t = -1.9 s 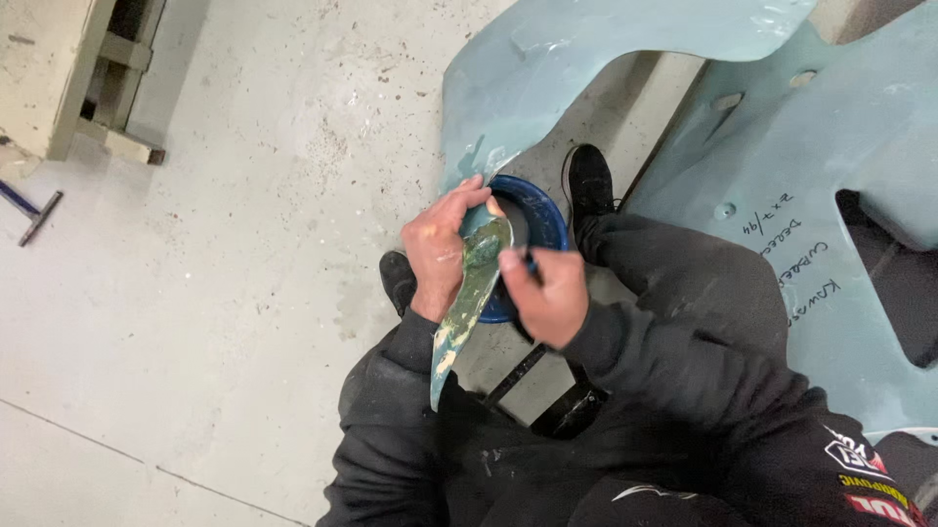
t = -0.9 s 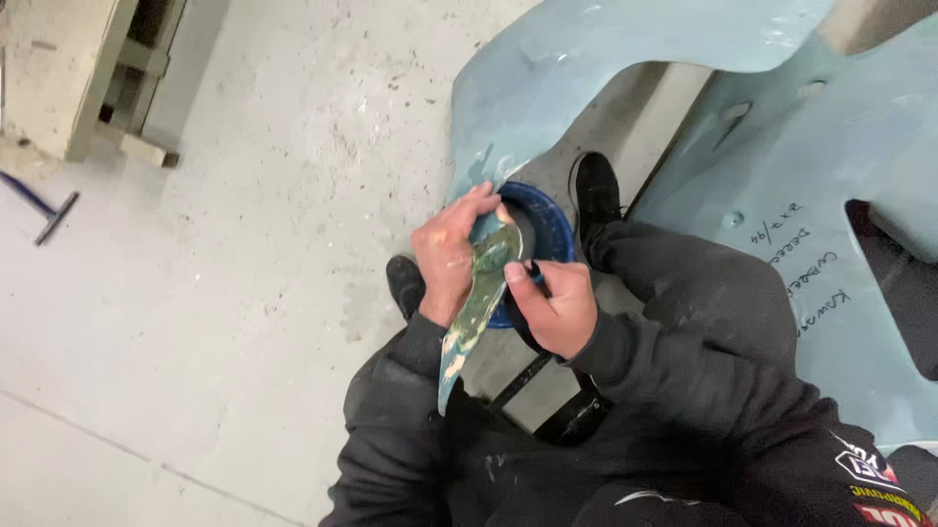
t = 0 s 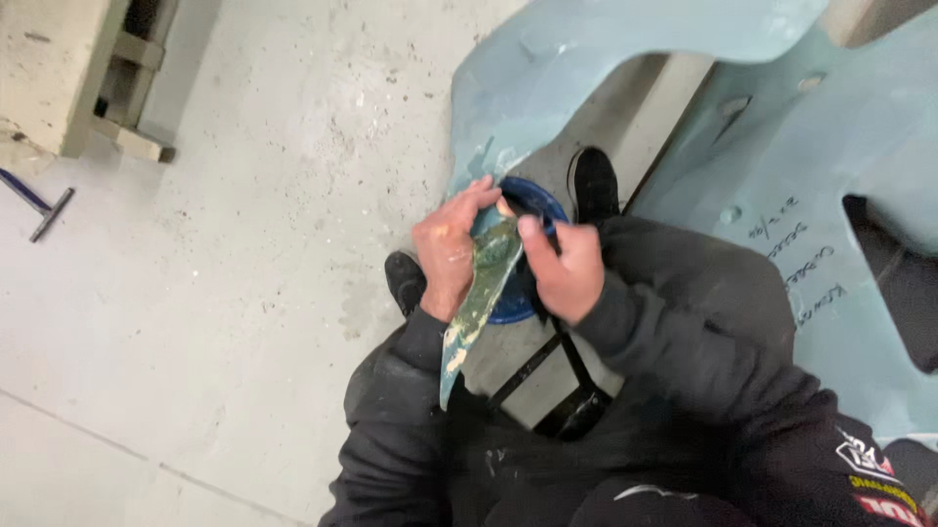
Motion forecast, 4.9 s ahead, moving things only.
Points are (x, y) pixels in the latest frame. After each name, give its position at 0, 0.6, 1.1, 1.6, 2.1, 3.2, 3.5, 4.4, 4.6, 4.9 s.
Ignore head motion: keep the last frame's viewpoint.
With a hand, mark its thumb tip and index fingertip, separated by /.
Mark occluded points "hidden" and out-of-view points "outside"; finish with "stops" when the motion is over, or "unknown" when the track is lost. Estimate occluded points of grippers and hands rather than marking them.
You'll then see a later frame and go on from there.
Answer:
light blue fairing panel with green patched tip: (500, 124) (499, 132) (494, 122) (474, 131) (456, 134) (465, 142) (477, 136) (493, 124) (498, 122) (502, 121)
black sandpaper with blue backing: (545, 234) (530, 273) hidden hidden hidden (548, 350) (516, 311) (544, 254) (549, 271) (536, 311)
left hand: (515, 214)/(501, 192) (512, 220)/(495, 193) (502, 197)/(494, 189) (503, 221)/(489, 193) (480, 203)/(481, 187) (442, 211)/(479, 199) (444, 204)/(483, 194) (502, 198)/(490, 186) (500, 193)/(490, 184) (499, 191)/(492, 183)
right hand: (532, 223)/(542, 268) (517, 242)/(536, 281) (501, 228)/(502, 229) (457, 254)/(462, 252) (477, 284)/(481, 278) (521, 336)/(500, 316) (501, 303)/(475, 262) (532, 254)/(514, 210) (531, 268)/(514, 219) (515, 310)/(496, 259)

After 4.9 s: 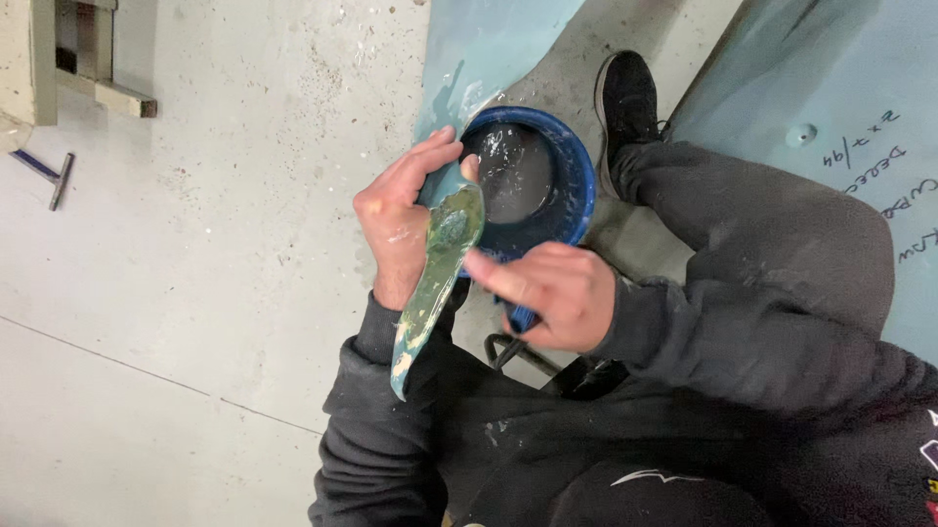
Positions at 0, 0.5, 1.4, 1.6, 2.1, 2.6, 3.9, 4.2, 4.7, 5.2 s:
light blue fairing panel with green patched tip: (469, 62) (477, 58) (475, 60) (474, 59) (476, 55) (490, 39) (484, 39) (482, 40) (487, 43) (489, 47)
black sandpaper with blue backing: (519, 315) (507, 312) (553, 249) (553, 251) (561, 235) (629, 148) (534, 244) (527, 245) (520, 240) (508, 246)
left hand: (474, 157)/(462, 149) (475, 147)/(460, 139) (491, 132)/(457, 111) (489, 131)/(456, 110) (494, 132)/(460, 113) (485, 125)/(469, 118) (501, 155)/(489, 129) (505, 151)/(485, 133) (509, 145)/(490, 135) (512, 147)/(489, 134)
right hand: (496, 310)/(466, 254) (495, 328)/(479, 280) (509, 246)/(508, 233) (507, 249)/(506, 237) (522, 226)/(517, 219) (589, 140)/(572, 129) (505, 183)/(482, 156) (508, 167)/(494, 148) (501, 178)/(489, 163) (494, 181)/(480, 141)

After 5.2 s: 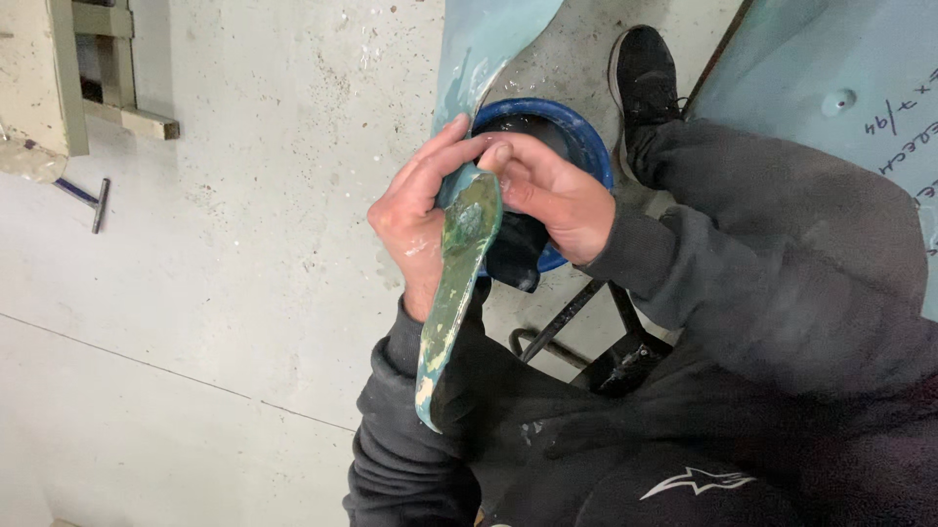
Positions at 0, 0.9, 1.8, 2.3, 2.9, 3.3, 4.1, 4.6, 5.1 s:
light blue fairing panel with green patched tip: (475, 51) (485, 37) (476, 71) (465, 72) (474, 63) (468, 50) (478, 17) (477, 24) (471, 22)
black sandpaper with blue backing: (516, 249) (550, 165) (554, 212) (547, 196) (551, 237) (506, 239) (504, 176) (504, 187) (482, 216)
left hand: (508, 152)/(483, 141) (511, 160)/(461, 142) (511, 174)/(497, 164) (498, 169)/(489, 161) (500, 165)/(492, 159) (483, 166)/(469, 144) (471, 136)/(462, 125) (472, 135)/(460, 128) (466, 127)/(458, 122)
right hand: (497, 184)/(481, 143) (551, 143)/(555, 131) (532, 197)/(557, 238) (521, 187)/(560, 242) (523, 221)/(572, 272) (486, 219)/(532, 259) (481, 117)/(488, 180) (484, 137)/(509, 208) (466, 186)/(504, 239)

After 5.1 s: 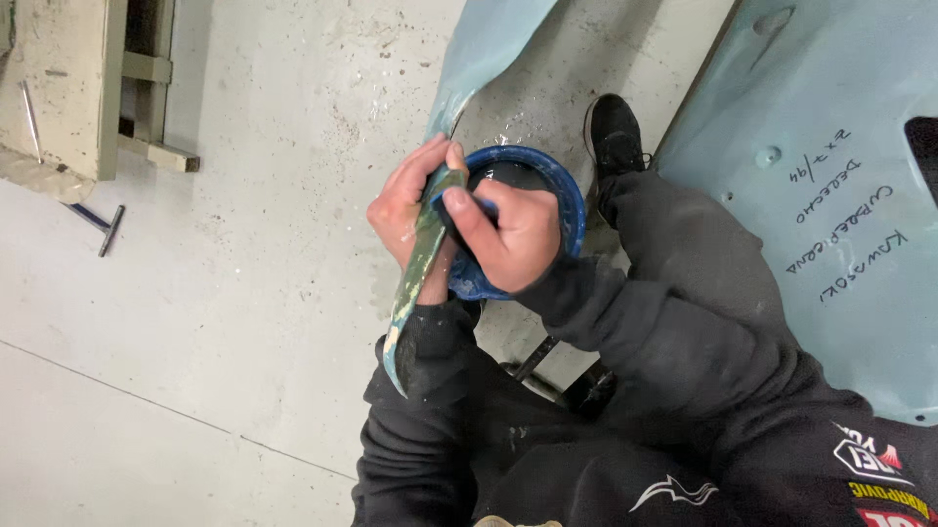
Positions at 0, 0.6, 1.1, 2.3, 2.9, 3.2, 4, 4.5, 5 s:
light blue fairing panel with green patched tip: (466, 76) (465, 76) (462, 79) (443, 69) (443, 64) (446, 66) (444, 67) (445, 68) (444, 100)
black sandpaper with blue backing: (469, 212) (484, 198) (468, 221) (454, 170) (454, 170) (460, 166) (468, 190) (471, 222) (524, 301)
left hand: (460, 149)/(454, 146) (461, 150)/(452, 146) (457, 150)/(448, 147) (432, 142)/(423, 138) (436, 144)/(431, 140) (440, 146)/(431, 141) (436, 140)/(429, 137) (443, 145)/(430, 138) (469, 173)/(460, 172)
right hand: (458, 187)/(486, 233) (469, 172)/(500, 219) (456, 199)/(489, 241) (436, 128)/(469, 181) (439, 140)/(462, 195) (434, 140)/(470, 190) (439, 175)/(473, 220) (444, 180)/(454, 222) (496, 206)/(484, 239)

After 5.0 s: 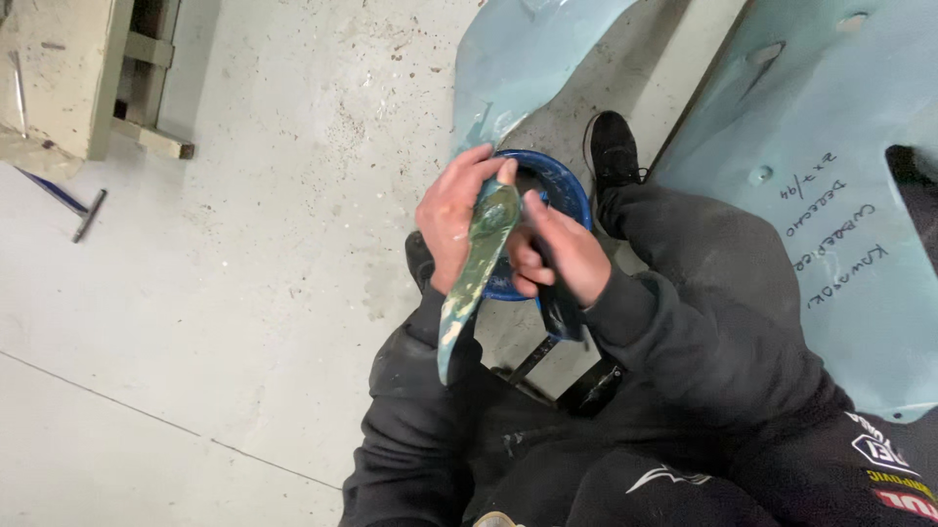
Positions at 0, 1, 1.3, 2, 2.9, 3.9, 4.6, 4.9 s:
light blue fairing panel with green patched tip: (498, 92) (494, 111) (491, 109) stops
black sandpaper with blue backing: (554, 293) (521, 300) (510, 293) (509, 291) (515, 269) (521, 238) (521, 249) (529, 238)
left hand: (514, 165)/(506, 163) (527, 187)/(516, 189) (526, 185)/(513, 180) (520, 178)/(511, 176) (519, 176)/(511, 179) (513, 168)/(504, 168) (512, 174)/(507, 176) (522, 188)/(507, 177)
right hand: (533, 200)/(517, 232) (540, 235)/(533, 264) (517, 220)/(506, 251) (513, 221)/(511, 241) (525, 211)/(518, 239) (529, 188)/(519, 219) (525, 197)/(511, 235) (519, 169)/(510, 210)

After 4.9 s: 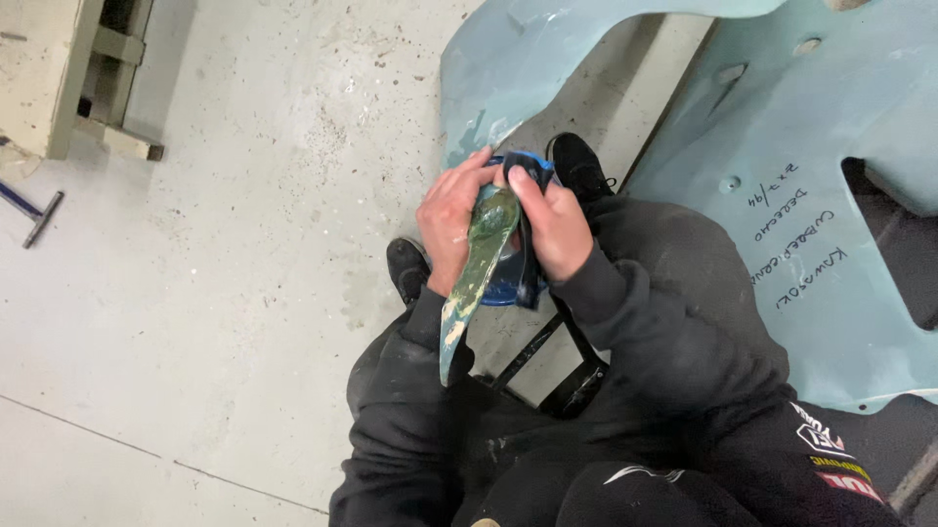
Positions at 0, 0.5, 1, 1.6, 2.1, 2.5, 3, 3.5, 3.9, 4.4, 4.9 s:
light blue fairing panel with green patched tip: (490, 100) (495, 109) (496, 109) (493, 105) (495, 99) (508, 94) (498, 97) (493, 101) stops
black sandpaper with blue backing: (523, 234) (535, 281) (529, 243) (530, 273) (539, 202) (532, 233) (517, 258) (520, 268) (511, 261) (499, 265) (510, 257)
left hand: (517, 184)/(503, 173) (513, 182)/(508, 187) (512, 186)/(506, 187) (510, 178)/(505, 181) (516, 172)/(506, 172) (511, 164)/(508, 170) stops
right hand: (513, 166)/(504, 207) (535, 216)/(526, 261) (519, 182)/(501, 213) (526, 206)/(513, 265) (550, 175)/(541, 172) (522, 173)/(507, 209) (510, 176)/(505, 220) (518, 215)/(524, 260) (528, 204)/(524, 254) (516, 215)/(514, 266) (526, 196)/(523, 244)

